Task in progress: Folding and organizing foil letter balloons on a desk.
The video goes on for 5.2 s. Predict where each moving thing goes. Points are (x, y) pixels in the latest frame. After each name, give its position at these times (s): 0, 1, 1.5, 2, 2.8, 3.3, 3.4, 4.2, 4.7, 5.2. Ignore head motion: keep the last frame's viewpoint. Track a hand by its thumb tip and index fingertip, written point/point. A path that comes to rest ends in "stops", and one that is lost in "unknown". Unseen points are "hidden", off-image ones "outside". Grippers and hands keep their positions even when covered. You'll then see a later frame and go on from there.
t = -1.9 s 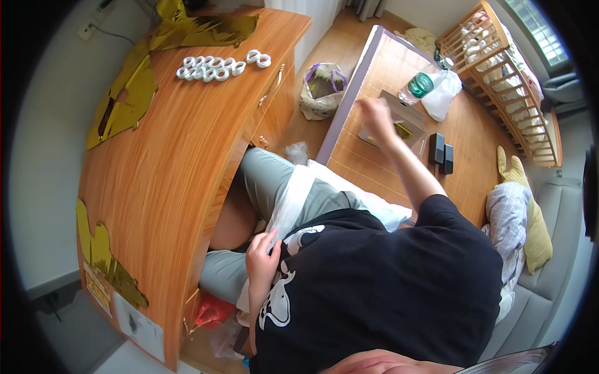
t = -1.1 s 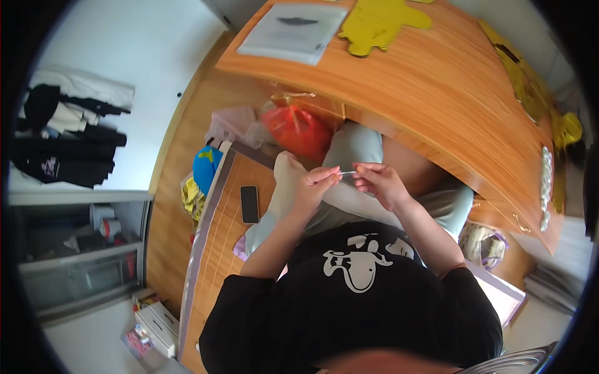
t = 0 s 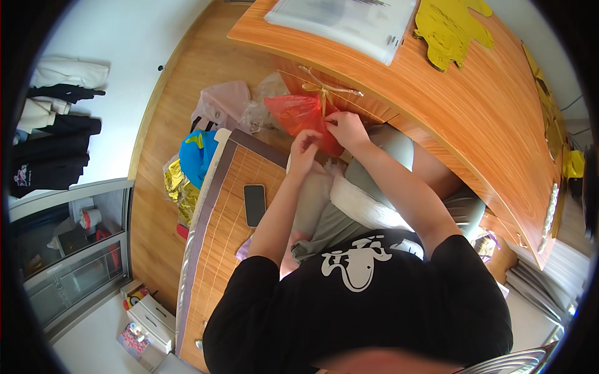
gold foil letter A balloon: (544, 98) (544, 98) (544, 98) (544, 98) (549, 109) (554, 112) (554, 112) (572, 105) hidden hidden
red plastic bag: (301, 117) (314, 116) (311, 117) (354, 124) stops
left hand: (322, 142)/(318, 135) (327, 132)/(320, 120) (321, 137)/(312, 122) (324, 155)/(307, 142) (580, 228)/(581, 226) (546, 115)/(539, 93) (546, 121)/(537, 93) (538, 127)/(535, 104) (539, 129)/(537, 106) (551, 242)/(583, 221)
right hand: (326, 124)/(326, 118) (344, 121)/(339, 102) (341, 127)/(338, 126) (405, 211)/(396, 219) (545, 141)/(545, 137) (542, 134)/(542, 131) (543, 133)/(543, 131) unknown

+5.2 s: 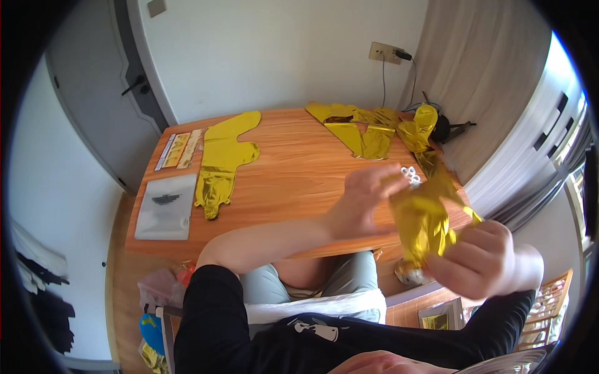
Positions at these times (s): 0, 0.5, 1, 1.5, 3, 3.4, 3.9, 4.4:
gold foil letter A balloon: (426, 220) (342, 242) (290, 226) (278, 198) (235, 226) (235, 226) (235, 226) (259, 200)
gold foil letter F balloon: (225, 157) (225, 157) (225, 157) (225, 157) (227, 153) (260, 130) (308, 116) (310, 197)
left hand: (397, 226)/(400, 173) (320, 200)/(323, 198) (265, 201)/(255, 186) (214, 204)/(194, 193) (225, 209)/(210, 202) (227, 208)/(217, 205) (222, 208)/(209, 200) (247, 229)/(245, 217)
right hand: (437, 264)/(435, 258) (378, 121)/(380, 77) (330, 221)/(329, 195) (321, 185)/(320, 161) (217, 194)/(220, 190) (295, 118)/(289, 116) (318, 157)/(308, 153) (322, 251)/(315, 235)

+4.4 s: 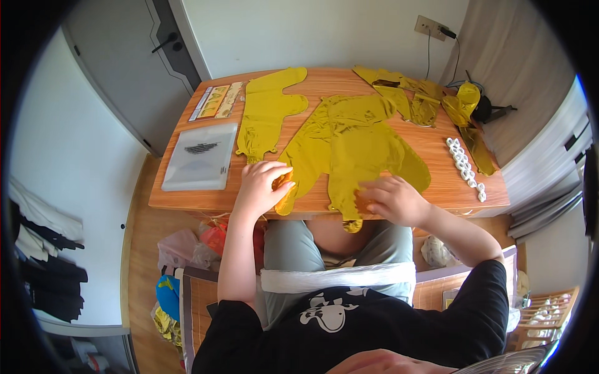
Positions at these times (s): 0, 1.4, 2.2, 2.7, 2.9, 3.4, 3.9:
gold foil letter A balloon: (323, 140) (354, 128) stops
gold foil letter F balloon: (358, 154) (357, 142) stops
left hand: (290, 183)/(288, 170) (332, 164)/(340, 158) (478, 159)/(477, 152) (474, 151)/(470, 149) (471, 152)/(469, 149) (470, 158)/(470, 149) (477, 156)/(472, 148)
right hand: (371, 210)/(364, 193) (483, 164)/(482, 158) (476, 160)/(475, 160) (484, 158)/(482, 156) stops

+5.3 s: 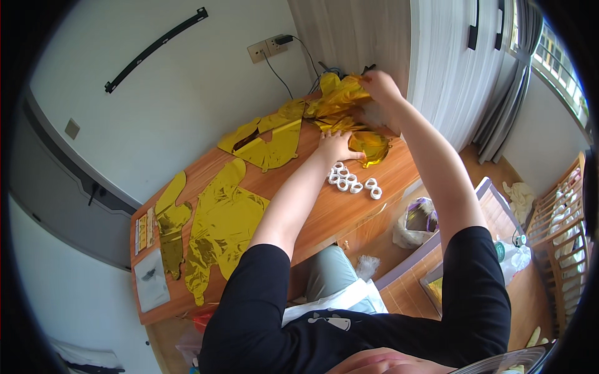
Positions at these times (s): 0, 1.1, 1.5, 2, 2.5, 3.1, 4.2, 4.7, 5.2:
gold foil letter L balloon: (339, 101) (358, 86) (292, 132) (214, 145) (237, 222) (233, 218) (226, 216) stops
left hand: (365, 159)/(349, 130) (312, 174)/(308, 131) (260, 192)/(261, 182) (186, 160)/(186, 156) (208, 197)/(207, 192) (206, 205)/(202, 195) (218, 225)/(210, 208) stops
right hand: (361, 80)/(365, 78) outside (288, 2)/outside (207, 139)/(182, 133) (270, 265)/(263, 262) (255, 257)/(247, 253) (256, 264)/(249, 261) (252, 258)/(247, 255) (251, 259)/(243, 256)

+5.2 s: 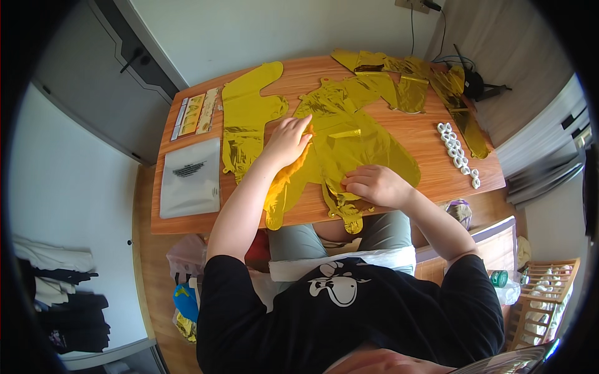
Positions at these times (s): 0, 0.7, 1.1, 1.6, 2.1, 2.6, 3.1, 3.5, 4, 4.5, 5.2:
left hand: (310, 137)/(309, 115) (319, 144)/(310, 122) (319, 144)/(310, 120) (320, 143)/(309, 119) (322, 150)/(310, 121) stops
right hand: (359, 191)/(352, 185) (359, 202)/(350, 190) (358, 209)/(351, 195) (353, 209)/(348, 199) (351, 215)/(348, 202) (366, 113)/(366, 106) (361, 83)/(376, 76) (351, 76)/(365, 67) (323, 87)/(325, 80) (337, 92)/(335, 86) (333, 94)/(331, 85)

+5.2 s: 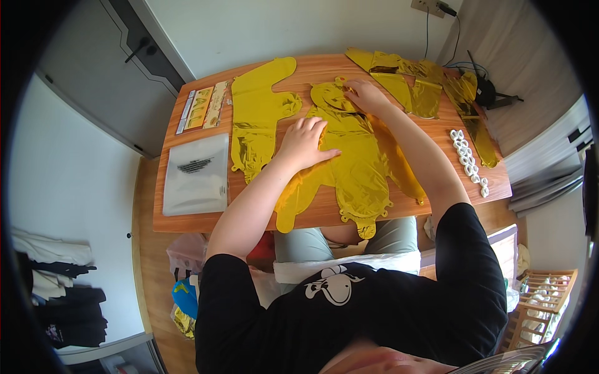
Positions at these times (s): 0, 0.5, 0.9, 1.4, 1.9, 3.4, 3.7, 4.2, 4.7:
right hand: (346, 93)/(343, 84) (341, 97)/(343, 86) (340, 98)/(342, 81) (340, 97)/(348, 76) (411, 173)/(426, 156) (363, 146)/(356, 131) (367, 130)/(362, 116) (354, 139)/(358, 112) (360, 128)/(354, 113)

